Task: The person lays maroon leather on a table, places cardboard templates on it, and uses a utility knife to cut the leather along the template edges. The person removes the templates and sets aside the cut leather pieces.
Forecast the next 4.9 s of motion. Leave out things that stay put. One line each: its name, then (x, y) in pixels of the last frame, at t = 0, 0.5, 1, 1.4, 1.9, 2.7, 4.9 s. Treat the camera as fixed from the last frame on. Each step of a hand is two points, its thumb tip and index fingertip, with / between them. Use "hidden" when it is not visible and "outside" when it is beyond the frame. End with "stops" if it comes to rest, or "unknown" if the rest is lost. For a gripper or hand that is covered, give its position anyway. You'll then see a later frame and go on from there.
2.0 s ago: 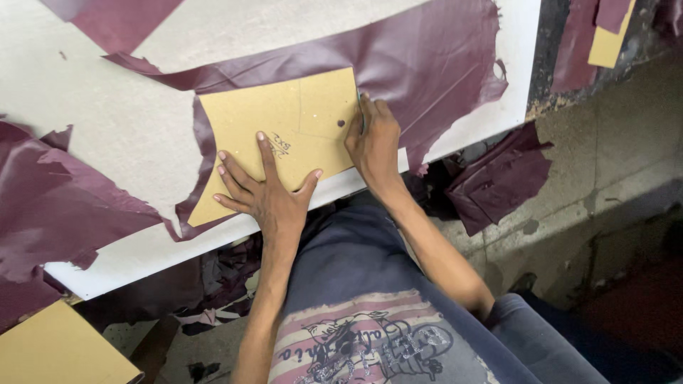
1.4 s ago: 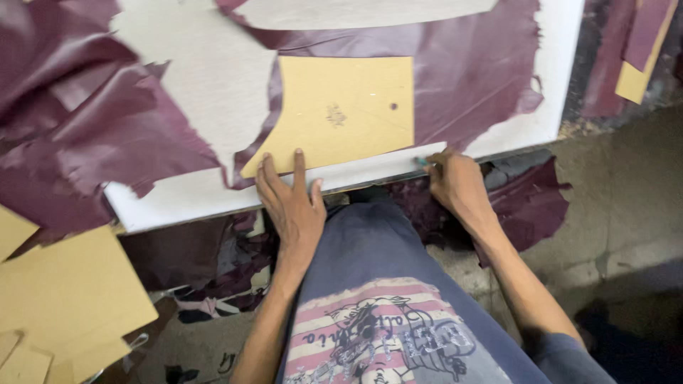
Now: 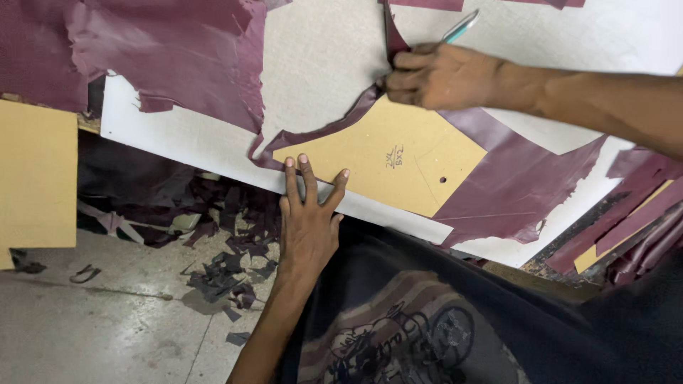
teal utility knife: (457, 31) (403, 185) (284, 183) (311, 192) (342, 202) (487, 238) (468, 248)
left hand: (339, 217)/(343, 170) (310, 171)/(348, 150) (300, 136)/(370, 137) (305, 135)/(374, 139) (296, 145)/(379, 135) (355, 198)/(387, 147) (500, 39)/(528, 18)
right hand: (425, 90)/(395, 89) (410, 192)/(400, 175) (281, 183)/(288, 162) (272, 189)/(279, 169) (291, 194)/(283, 159) (445, 245)/(442, 221) (470, 243)/(464, 235)

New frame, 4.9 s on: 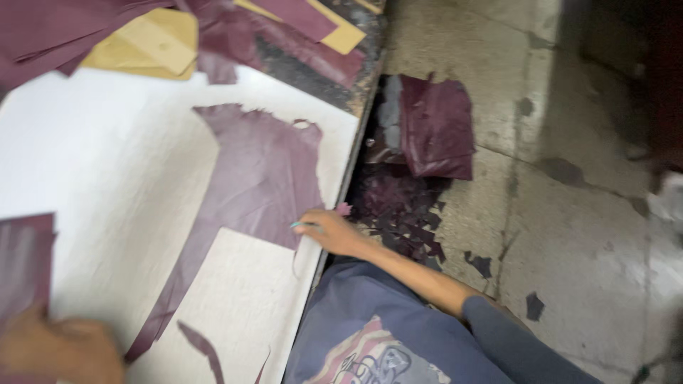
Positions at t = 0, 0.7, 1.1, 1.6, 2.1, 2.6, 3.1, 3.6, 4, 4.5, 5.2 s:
teal utility knife: (305, 225) (296, 124) (281, 154) (284, 160) (256, 88) (208, 77) (181, 3) outside (266, 50) (287, 169) (285, 155)
wide rounded cardboard template: (126, 51) (126, 51) (126, 51) (126, 51) (126, 51) (126, 51) (154, 47) (114, 12) (186, 55) (223, 207) (223, 207)
ragged maroon leather sheet: (261, 176) (258, 182) (233, 218) (229, 222) (234, 208) (233, 221) (233, 221) (233, 221) (233, 221) (233, 221) (223, 259)
maroon leather panel with curved edge: (26, 267) (21, 301) stops
left hand: (84, 322)/(63, 311) (172, 289)/(167, 292) (176, 289)/(156, 292) (293, 174)/(267, 158) (223, 243)/(187, 255) (269, 266)/(237, 280) (268, 266)/(236, 279) (270, 269)/(236, 282) (273, 265)/(238, 277) (279, 261)/(243, 271) (274, 204)/(243, 188)
right hand: (295, 231)/(296, 228) (291, 141)/(292, 124) (280, 173)/(282, 153) (283, 162)/(277, 156) (241, 92)/(246, 103) (200, 80)/(200, 73) (181, 21)/outside outside (237, 38)/(227, 45) (271, 181)/(262, 170) (282, 177)/(285, 159)

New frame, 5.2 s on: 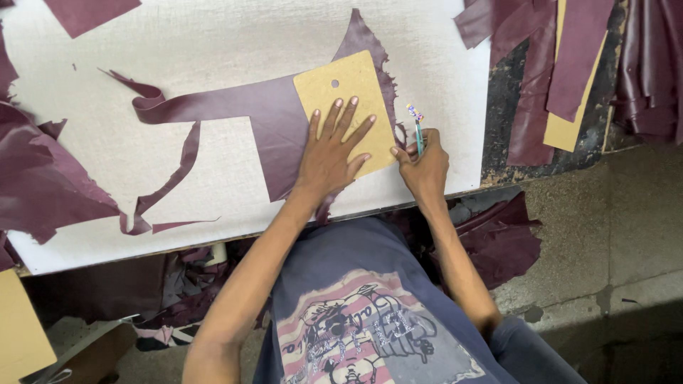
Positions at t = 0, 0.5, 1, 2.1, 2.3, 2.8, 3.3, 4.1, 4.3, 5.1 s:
teal utility knife: (418, 139) (410, 144) (413, 154) (403, 164) (404, 173) (403, 171) (405, 163) (415, 168) (414, 170) (415, 164)
wide rounded cardboard template: (346, 113) (345, 103) (347, 94) (349, 90) (345, 97) (347, 91) (348, 94) (345, 91) (345, 95) (354, 112)
left hand: (364, 154)/(366, 115) (368, 147)/(397, 118) (382, 142)/(402, 112) (380, 141)/(400, 111) (379, 141)/(398, 111) (377, 138)/(397, 108) (379, 138)/(398, 110) (381, 145)/(398, 111) (383, 143)/(400, 110) (345, 181)/(333, 152)
right hand: (393, 147)/(413, 140) (398, 148)/(411, 149) (394, 157)/(405, 164) (386, 167)/(393, 177) (386, 166)/(394, 178) (386, 168)/(393, 176) (391, 164)/(396, 175) (396, 164)/(403, 179) (399, 167)/(405, 178) (396, 161)/(399, 141)

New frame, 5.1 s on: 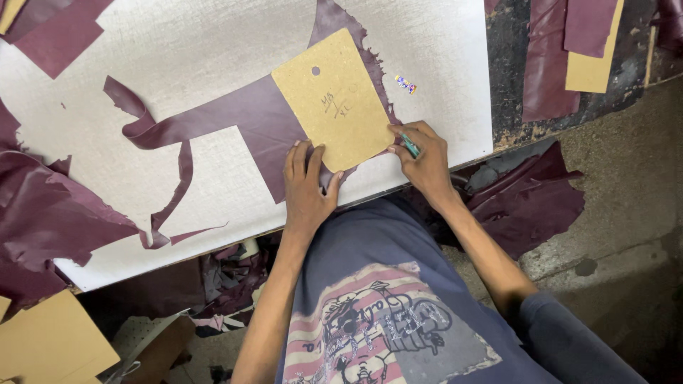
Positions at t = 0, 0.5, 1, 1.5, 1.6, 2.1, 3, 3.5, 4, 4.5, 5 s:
teal utility knife: (410, 145) (410, 146) (408, 108) (333, 35) (344, 32) (357, 41) (401, 171) (358, 178) (346, 180) (333, 182) (398, 182)
left hand: (339, 174)/(320, 146) (335, 178)/(320, 153) (336, 168)/(315, 138) (352, 150)/(323, 90) (352, 150)/(322, 86) (354, 153)/(327, 78) (361, 149)/(335, 70) (328, 89)/(321, 62) (322, 94)/(320, 69) (318, 96)/(324, 53) (323, 109)/(328, 48)
right hand: (389, 145)/(388, 123) (391, 149)/(391, 129) (403, 120)/(400, 104) (297, 82)/(269, 58) (316, 76)/(284, 51) (360, 48)/(356, 30) (404, 164)/(403, 150) (365, 183)/(358, 174) (273, 106)/(274, 94) (343, 193)/(334, 176) (356, 191)/(337, 177)

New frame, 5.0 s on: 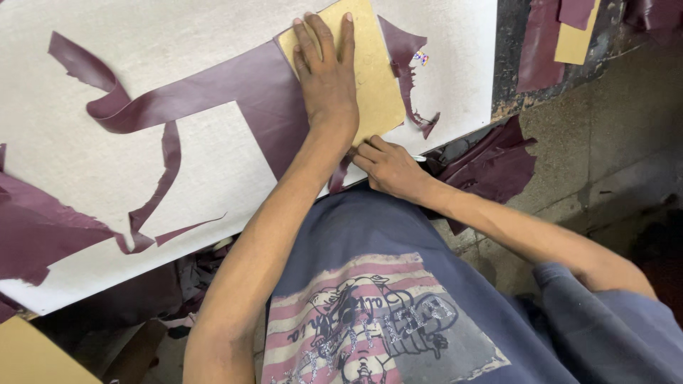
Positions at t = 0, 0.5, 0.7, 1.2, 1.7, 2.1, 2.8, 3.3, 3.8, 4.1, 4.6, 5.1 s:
teal utility knife: (417, 159) (475, 89) (508, 95) (450, 146) (421, 90) (396, 40) outside (370, 50) (351, 173) (415, 110) (386, 10) outside
wide rounded cardboard template: (352, 75) (352, 75) (352, 75) (227, 172) outside hidden hidden hidden hidden hidden hidden hidden
ragged maroon leather sheet: (269, 101) (269, 101) (269, 101) (269, 101) (269, 101) (269, 101) (269, 101) (291, 124) (309, 201) (354, 176) (305, 123) (306, 129)
rounded rectangular maroon leather panel: hidden hidden hidden (344, 84) (350, 68) (355, 75) outside hidden hidden hidden hidden hidden
left hand: (330, 83)/(342, 13) (332, 90)/(344, 23) (340, 107)/(343, 28) (212, 214)/(202, 204) outside outside/(14, 358) (501, 185)/(503, 146) (296, 42)/(259, 3) (291, 228)/(276, 236) (301, 218)/(297, 221) (282, 157)/(260, 139) (360, 153)/(335, 116)
right hand: (371, 172)/(353, 157) (434, 130)/(409, 115) (452, 116)/(434, 104) (467, 147)/(458, 143) (356, 73)/(367, 56) (364, 68)/(391, 48) outside (351, 39)/(339, 39) (339, 192)/(340, 177) (391, 139)/(389, 132) (366, 10)/(363, 8) outside

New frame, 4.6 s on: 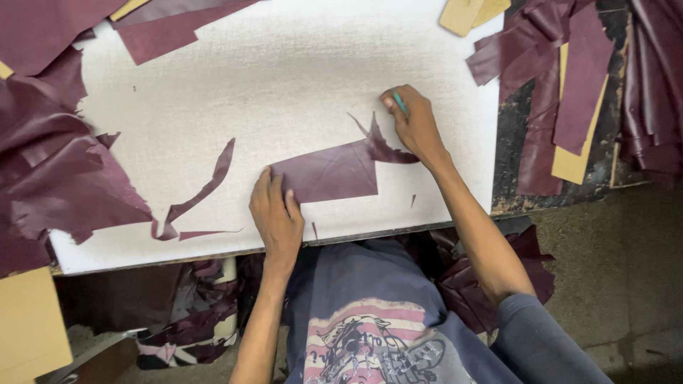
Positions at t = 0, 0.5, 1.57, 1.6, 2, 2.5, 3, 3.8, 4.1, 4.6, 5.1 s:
teal utility knife: (399, 103) (468, 18) (381, 192) (379, 192) (376, 180) (328, 167) (381, 165) (309, 195) (359, 187) (335, 197) (327, 210)
narrow cardboard template: (462, 14) (454, 20) (318, 183) stops
ragged maroon leather sheet: (323, 174) (322, 178) (317, 159) stops
left hand: (295, 192)/(283, 173) (361, 206)/(347, 172) (278, 212)/(274, 194) (278, 212)/(274, 194) (284, 213)/(275, 191) (326, 228)/(312, 194) (304, 216)/(319, 181) (283, 183)/(310, 170) (275, 205)/(287, 184) (268, 201)/(290, 186) (276, 198)/(312, 177)
right hand: (384, 100)/(383, 99) (443, 20)/(479, 18) (362, 191)/(369, 180) (362, 191)/(369, 182) (366, 181)/(367, 167) (288, 182)/(273, 163) (388, 173)/(382, 160) (319, 204)/(309, 189) (358, 190)/(362, 177) (333, 203)/(333, 189) (291, 224)/(272, 205)

